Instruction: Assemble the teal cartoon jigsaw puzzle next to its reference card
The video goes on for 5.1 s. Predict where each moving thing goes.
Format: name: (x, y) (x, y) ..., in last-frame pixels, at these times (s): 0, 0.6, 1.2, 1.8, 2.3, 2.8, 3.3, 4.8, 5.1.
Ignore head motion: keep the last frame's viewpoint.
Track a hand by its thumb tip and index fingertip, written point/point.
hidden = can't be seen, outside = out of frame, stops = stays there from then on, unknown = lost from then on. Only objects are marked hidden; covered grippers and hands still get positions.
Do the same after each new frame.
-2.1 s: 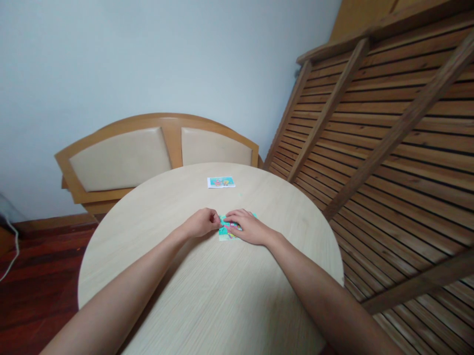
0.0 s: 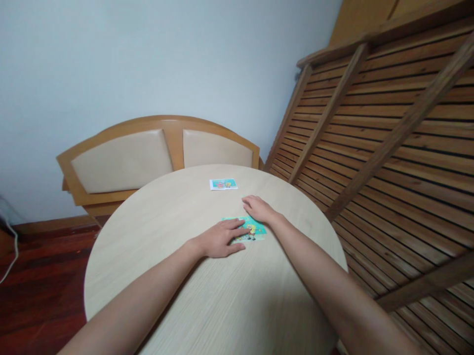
teal cartoon jigsaw puzzle: (244, 229) (229, 218) stops
left hand: (243, 248)/(250, 231) (227, 228)/(233, 222) stops
right hand: (244, 205)/(241, 201) (251, 205)/(250, 206) (257, 219)/(249, 220) (252, 222)/(250, 220) (253, 224)/(247, 222) (249, 223)/(245, 221) (248, 223)/(245, 224) (247, 226)/(245, 222) (242, 226)/(237, 218)

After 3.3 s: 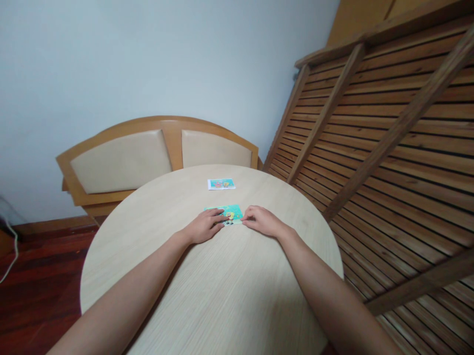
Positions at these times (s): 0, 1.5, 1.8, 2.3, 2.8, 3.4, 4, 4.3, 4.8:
teal cartoon jigsaw puzzle: (226, 215) (226, 215) (225, 218) (224, 217) (224, 217) (230, 213) (254, 193) (254, 187) (254, 186)
left hand: (223, 225)/(230, 219) (217, 220)/(217, 209) (211, 221)/(212, 210) (212, 221)/(213, 211) (212, 221)/(212, 211) (212, 216)/(213, 208) (219, 219)/(216, 209) stops
right hand: (244, 223)/(242, 223) (243, 225)/(241, 221) (238, 225)/(234, 217) (237, 226)/(230, 219) (237, 226)/(231, 220) (216, 245)/(215, 226) (240, 207)/(245, 199) (241, 198)/(246, 192) (237, 207)/(241, 197)

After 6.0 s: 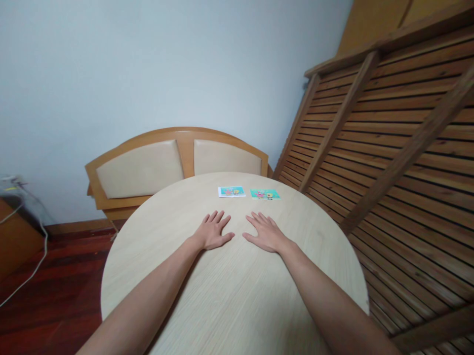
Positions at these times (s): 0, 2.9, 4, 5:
teal cartoon jigsaw puzzle: (265, 194) (222, 248) (226, 231) (227, 232)
right hand: (243, 235)/(247, 217) (233, 270)/(221, 260) (230, 249)/(226, 218) (229, 249)/(229, 221)

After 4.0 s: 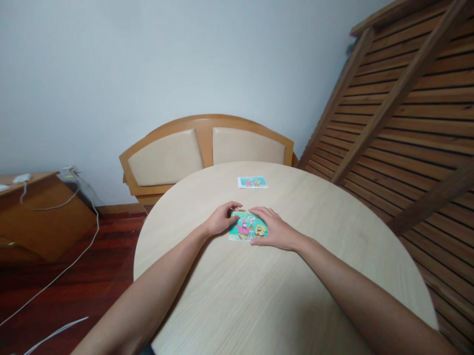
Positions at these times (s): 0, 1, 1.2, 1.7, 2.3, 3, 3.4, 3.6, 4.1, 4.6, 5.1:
teal cartoon jigsaw puzzle: (248, 227) (249, 227) (249, 224) (258, 230) (259, 230) (259, 230) (261, 230) (262, 231) (253, 227) (262, 230) (264, 231)
left hand: (238, 218)/(242, 208) (241, 220)/(241, 206) (241, 210)/(237, 201) (247, 225)/(247, 208) (244, 225)/(253, 218) (249, 228)/(252, 223) (246, 220)/(250, 218) (245, 216)/(248, 214) (244, 235)/(248, 216) (243, 226)/(250, 222) (252, 231)/(253, 215)
right hand: (251, 245)/(247, 212) (251, 245)/(250, 215) (251, 246)/(250, 220) (264, 226)/(257, 214) (260, 244)/(254, 223) (261, 232)/(259, 229) (264, 229)/(264, 229) (267, 219)/(264, 220) (257, 238)/(254, 227) (267, 216)/(266, 222) (266, 222)/(262, 216)

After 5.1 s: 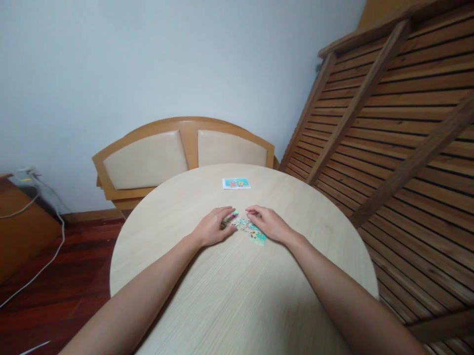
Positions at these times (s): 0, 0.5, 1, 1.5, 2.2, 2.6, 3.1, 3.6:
left hand: (235, 228)/(237, 213) (238, 225)/(240, 225) (233, 215)/(232, 216) (240, 235)/(241, 217) (240, 233)/(243, 224) (239, 228)/(241, 224) (240, 238)/(240, 218) (241, 232)/(242, 222)
right hand: (248, 218)/(245, 213) (245, 224)/(241, 221) (244, 216)/(242, 215) (252, 251)/(245, 226) (249, 229)/(240, 229) (247, 221)/(239, 220) (242, 240)/(238, 228) (244, 219)/(240, 220)

